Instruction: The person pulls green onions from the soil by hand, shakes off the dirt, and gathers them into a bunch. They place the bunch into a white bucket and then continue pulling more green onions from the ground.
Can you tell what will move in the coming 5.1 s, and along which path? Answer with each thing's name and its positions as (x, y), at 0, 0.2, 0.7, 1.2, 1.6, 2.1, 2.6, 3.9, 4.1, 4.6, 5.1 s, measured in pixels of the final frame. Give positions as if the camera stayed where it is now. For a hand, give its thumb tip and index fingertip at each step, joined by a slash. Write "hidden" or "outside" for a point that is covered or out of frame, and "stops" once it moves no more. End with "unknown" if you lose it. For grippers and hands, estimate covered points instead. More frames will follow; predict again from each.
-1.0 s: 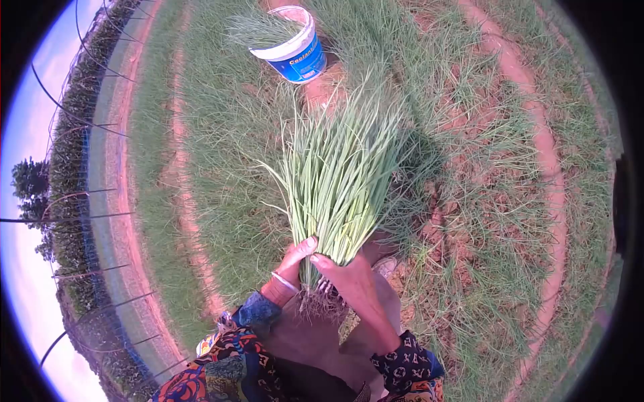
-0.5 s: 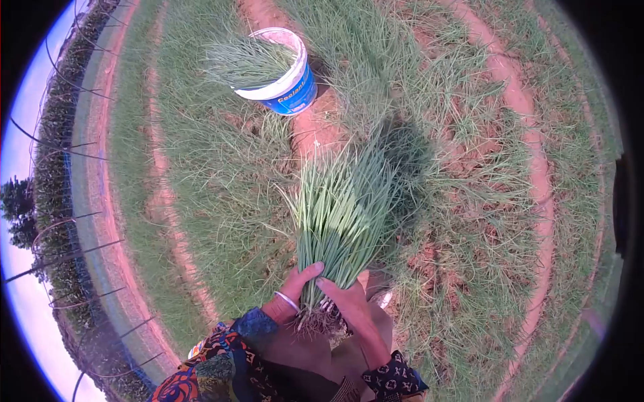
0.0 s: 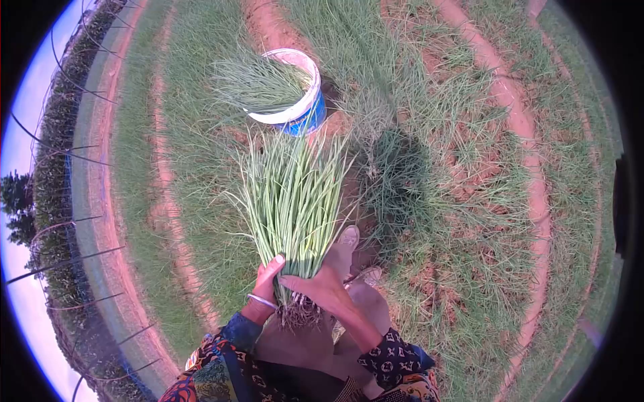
large bunch of green onions: (294, 223) (243, 170) (234, 60) (260, 73) (269, 64) (264, 71) (264, 67) (272, 84) stops
left hand: (281, 257)/(287, 249) (233, 211)/(244, 200) (241, 72)/(249, 72) (290, 86)/(296, 94) (286, 92)/(282, 89) (290, 88)/(299, 69) (287, 85)/(299, 68) (320, 224)/(315, 221) (318, 221)/(314, 218) (293, 304)/(291, 302) (346, 336)/(343, 334)
right hand: (287, 279)/(292, 262) (249, 232)/(253, 207) (254, 75)/(257, 70) (295, 86)/(298, 72) (292, 88)/(297, 71) (299, 87)/(307, 76) (313, 99)/(324, 85) (353, 352)/(347, 350) (360, 358)/(356, 357) (409, 337)/(409, 333) (412, 328)/(411, 324)

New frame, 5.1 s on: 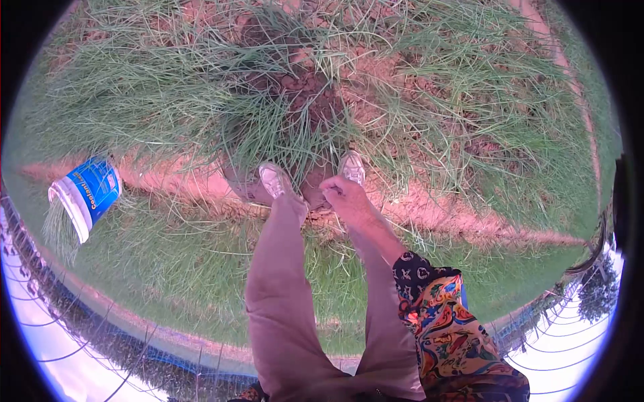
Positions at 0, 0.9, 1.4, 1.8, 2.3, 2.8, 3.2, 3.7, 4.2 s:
single green onion: hidden hidden hidden (369, 57) (387, 91) (387, 90) (310, 152) (309, 142) (304, 137)
left hand: (272, 285)/(271, 283) (282, 221)/(282, 220) (276, 214)/(275, 214) (258, 202)/(257, 202) (279, 186)/(277, 185) (285, 181)/(285, 178) (296, 149)/(314, 156) (282, 143)/(293, 144) (308, 152)/(315, 155)
right hand: (327, 189)/(325, 185) (385, 78)/(388, 80) (376, 93)/(378, 87) (363, 88)/(367, 86) (389, 98)/(391, 98) (364, 99)/(368, 101) (316, 150)/(305, 139) (331, 106)/(328, 102) (359, 162)/(350, 151)

